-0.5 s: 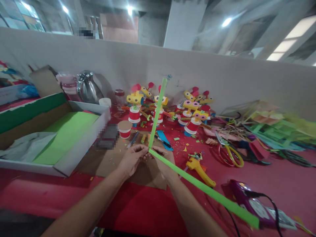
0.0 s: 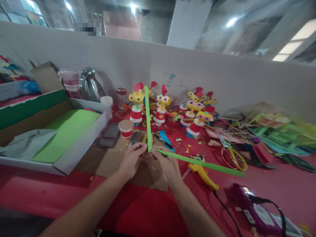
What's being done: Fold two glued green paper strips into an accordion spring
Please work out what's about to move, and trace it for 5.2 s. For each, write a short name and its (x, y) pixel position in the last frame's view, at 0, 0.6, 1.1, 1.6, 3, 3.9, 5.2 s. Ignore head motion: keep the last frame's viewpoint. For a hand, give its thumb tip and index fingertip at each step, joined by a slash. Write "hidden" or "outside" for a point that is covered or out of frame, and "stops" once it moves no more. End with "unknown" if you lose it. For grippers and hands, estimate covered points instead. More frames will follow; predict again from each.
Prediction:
left hand: (149, 146)/(149, 148) (154, 151)/(152, 154) (153, 151)/(152, 151) (152, 149)/(152, 150) (153, 150)/(151, 153) (152, 148)/(150, 149) (152, 149)/(152, 151)
right hand: (152, 149)/(151, 148) (153, 149)/(152, 150) (155, 151)/(154, 155) (153, 150)/(152, 151) (152, 149)/(149, 150) (154, 147)/(153, 149) (154, 151)/(155, 153)

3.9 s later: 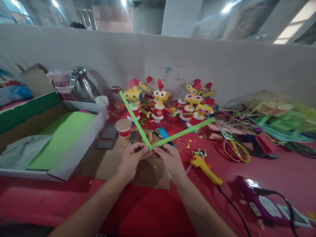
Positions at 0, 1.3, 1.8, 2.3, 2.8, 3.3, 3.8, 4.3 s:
left hand: (151, 147)/(149, 148) (151, 149)/(151, 150) (150, 149)/(149, 147) (151, 150)/(149, 146) (150, 147)/(147, 145) (151, 148)/(150, 144) (152, 149)/(150, 147) (154, 152)/(153, 158)

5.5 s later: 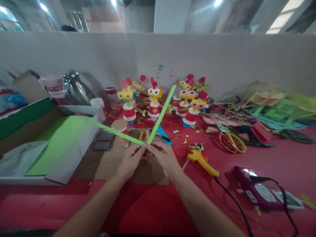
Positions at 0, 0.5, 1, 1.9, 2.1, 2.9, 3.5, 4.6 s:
left hand: (147, 145)/(149, 153) (146, 144)/(148, 146) (147, 147)/(149, 145) (147, 147)/(147, 146) (148, 148)/(147, 148) (146, 145)/(145, 145) (148, 147)/(146, 146) (149, 147)/(151, 148)

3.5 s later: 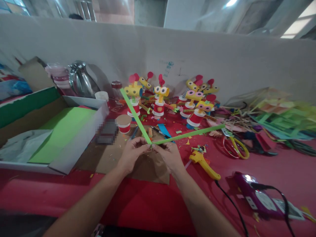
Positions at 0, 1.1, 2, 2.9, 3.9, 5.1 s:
left hand: (152, 145)/(150, 144) (153, 145)/(154, 146) (152, 147)/(150, 146) (149, 142)/(149, 142) (148, 144)/(146, 142) (149, 144)/(149, 151)
right hand: (152, 145)/(151, 144) (154, 144)/(153, 145) (153, 144)/(153, 146) (151, 145)/(151, 138) (147, 147)/(146, 145) (148, 145)/(149, 154)

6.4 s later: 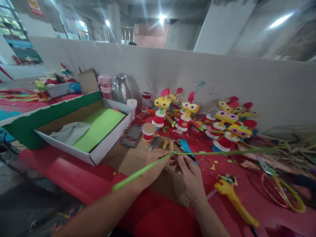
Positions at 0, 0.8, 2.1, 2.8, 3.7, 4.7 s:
left hand: (171, 154)/(175, 155) (172, 152)/(175, 154) (173, 155)/(173, 161) (174, 156)/(173, 159) (174, 153)/(174, 156) (176, 157)/(174, 159)
right hand: (176, 155)/(172, 155) (177, 155)/(176, 157) (175, 158)/(177, 166) (178, 156)/(177, 156) (176, 157)/(175, 154) (179, 156)/(178, 161)

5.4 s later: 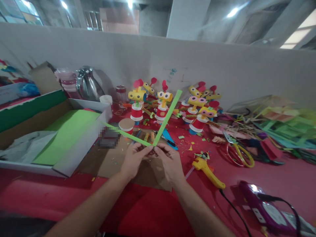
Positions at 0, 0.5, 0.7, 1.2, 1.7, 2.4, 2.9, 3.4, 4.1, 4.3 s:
right hand: (155, 147)/(153, 145) (156, 147)/(156, 145) (157, 147)/(157, 146) (155, 149)/(155, 147) (155, 148)/(155, 144) (155, 150)/(157, 147) (151, 151)/(150, 149) (151, 150)/(150, 149) (154, 148)/(154, 148) (154, 150)/(155, 153)

